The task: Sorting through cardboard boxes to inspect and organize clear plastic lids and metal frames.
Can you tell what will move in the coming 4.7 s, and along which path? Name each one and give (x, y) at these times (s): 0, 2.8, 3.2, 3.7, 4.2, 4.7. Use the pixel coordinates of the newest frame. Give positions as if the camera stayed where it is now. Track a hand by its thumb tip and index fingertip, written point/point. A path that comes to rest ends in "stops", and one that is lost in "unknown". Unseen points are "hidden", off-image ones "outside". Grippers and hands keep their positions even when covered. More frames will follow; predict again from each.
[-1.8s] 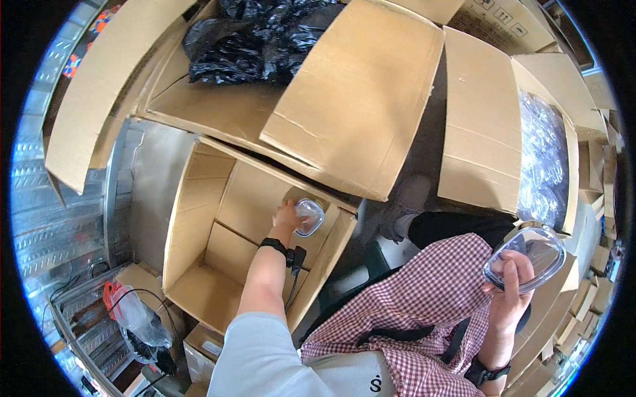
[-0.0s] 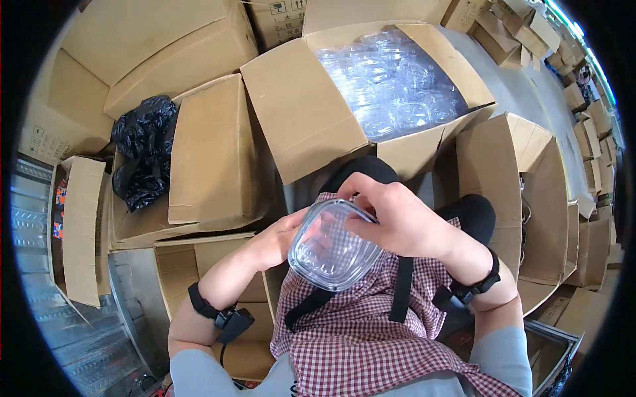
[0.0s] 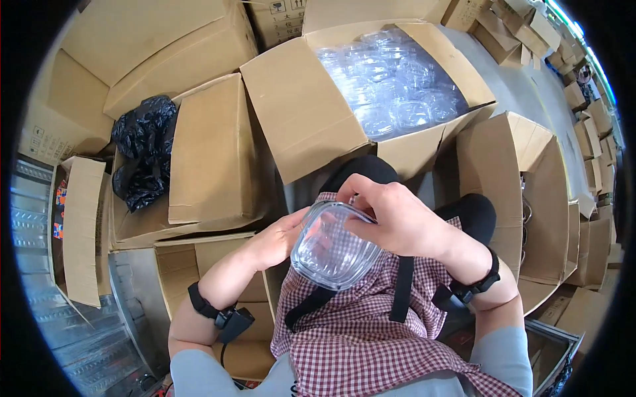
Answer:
shiny metal frame: hidden hidden hidden (539, 192) (473, 125) (466, 134)
clear plastic lid: hidden hidden hidden (394, 97) (446, 92) (460, 118)
left hand: (319, 221)/(333, 212) (310, 134)/(307, 128) (377, 116)/(375, 96) (404, 129)/(402, 113) (445, 126)/(462, 117) (447, 136)/(469, 137)
right hand: (353, 222)/(349, 198) (497, 250)/(497, 246) (506, 264)/(509, 261) (550, 206)/(546, 206) (482, 150)/(479, 148) (477, 166)/(474, 158)

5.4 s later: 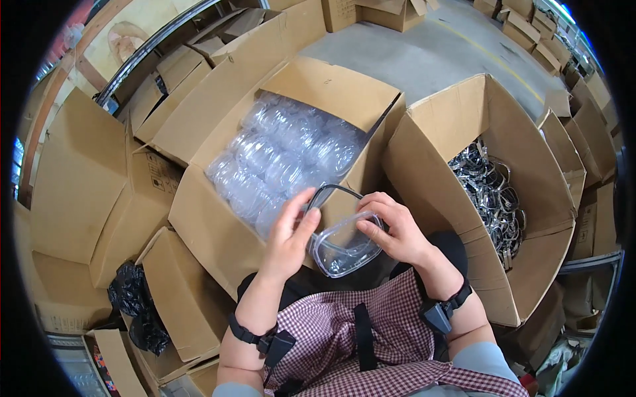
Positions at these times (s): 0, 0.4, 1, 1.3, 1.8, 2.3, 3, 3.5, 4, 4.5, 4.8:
shiny metal frame: (341, 223) (338, 210) (351, 211) (353, 215) (355, 216) (353, 213) (226, 300) (262, 348) (264, 350) outside outside
clear plastic lid: (348, 244) (366, 219) (351, 216) (353, 215) (355, 217) (353, 213) (226, 300) (262, 348) (264, 350) outside outside
large, nearly empty cardboard box: (197, 385) (197, 385) (197, 385) (197, 385) (197, 385) (197, 385) (197, 385) outside outside outside hidden
left hand: (311, 213)/(307, 192) (312, 207)/(314, 210) (331, 221)/(331, 218) (332, 225)/(331, 221) (331, 218)/(327, 212) (326, 206)/(319, 198) (223, 376)/(210, 373) outside outside outside unknown
right hand: (363, 225)/(363, 215) (377, 201)/(369, 194) (368, 205)/(371, 197) (371, 211)/(398, 181) (368, 209)/(372, 206) (365, 208)/(369, 214) (225, 298)/(233, 294) (254, 342)/(258, 335) (258, 348)/(260, 343) outside outside

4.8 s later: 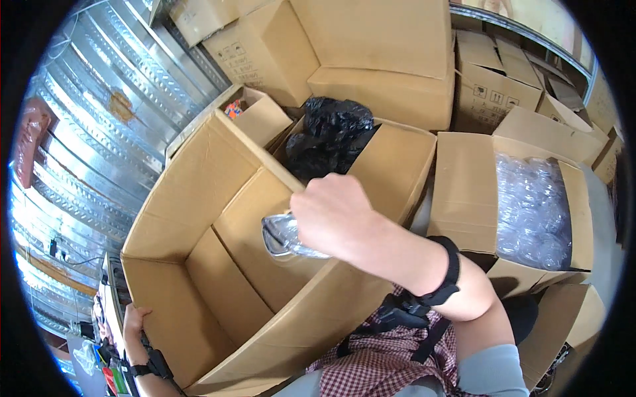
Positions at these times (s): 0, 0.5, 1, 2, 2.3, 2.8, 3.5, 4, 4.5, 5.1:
shiny metal frame: (291, 236) (432, 139) (473, 155) (565, 177) (565, 176) (560, 175) (559, 176) (561, 172) (561, 168) (558, 175)
clear plastic lid: (291, 236) (432, 139) (473, 155) (565, 177) (565, 176) (560, 175) (559, 176) (561, 172) (561, 168) (558, 175)
large, nearly empty cardboard box: (243, 273) (357, 175) (350, 179) (474, 165) (469, 162) (457, 162) (456, 164) (457, 161) (463, 162) (456, 164)
cardboard box of black plastic bags: (363, 159) hidden hidden (312, 182) (296, 205) (250, 259) (222, 248) (219, 258) (171, 256) (171, 256)
left hand: (148, 311)/(150, 305) (193, 199)/(197, 196) (248, 173)/(247, 176) (337, 235)/(328, 221) (330, 260)/(322, 249) (269, 325)/(260, 314) (249, 288)/(237, 289) (242, 303)/(241, 303) (250, 302)/(248, 293) (286, 232)/(285, 225)
right hand: (311, 223)/(317, 220) (444, 126)/(450, 127) (484, 143)/(492, 144) (571, 167)/(574, 174) (570, 171)/(572, 177) (567, 170)/(570, 176) (567, 170)/(570, 176) (571, 166)/(571, 165) (576, 164)/(577, 162) (566, 173)/(569, 169)

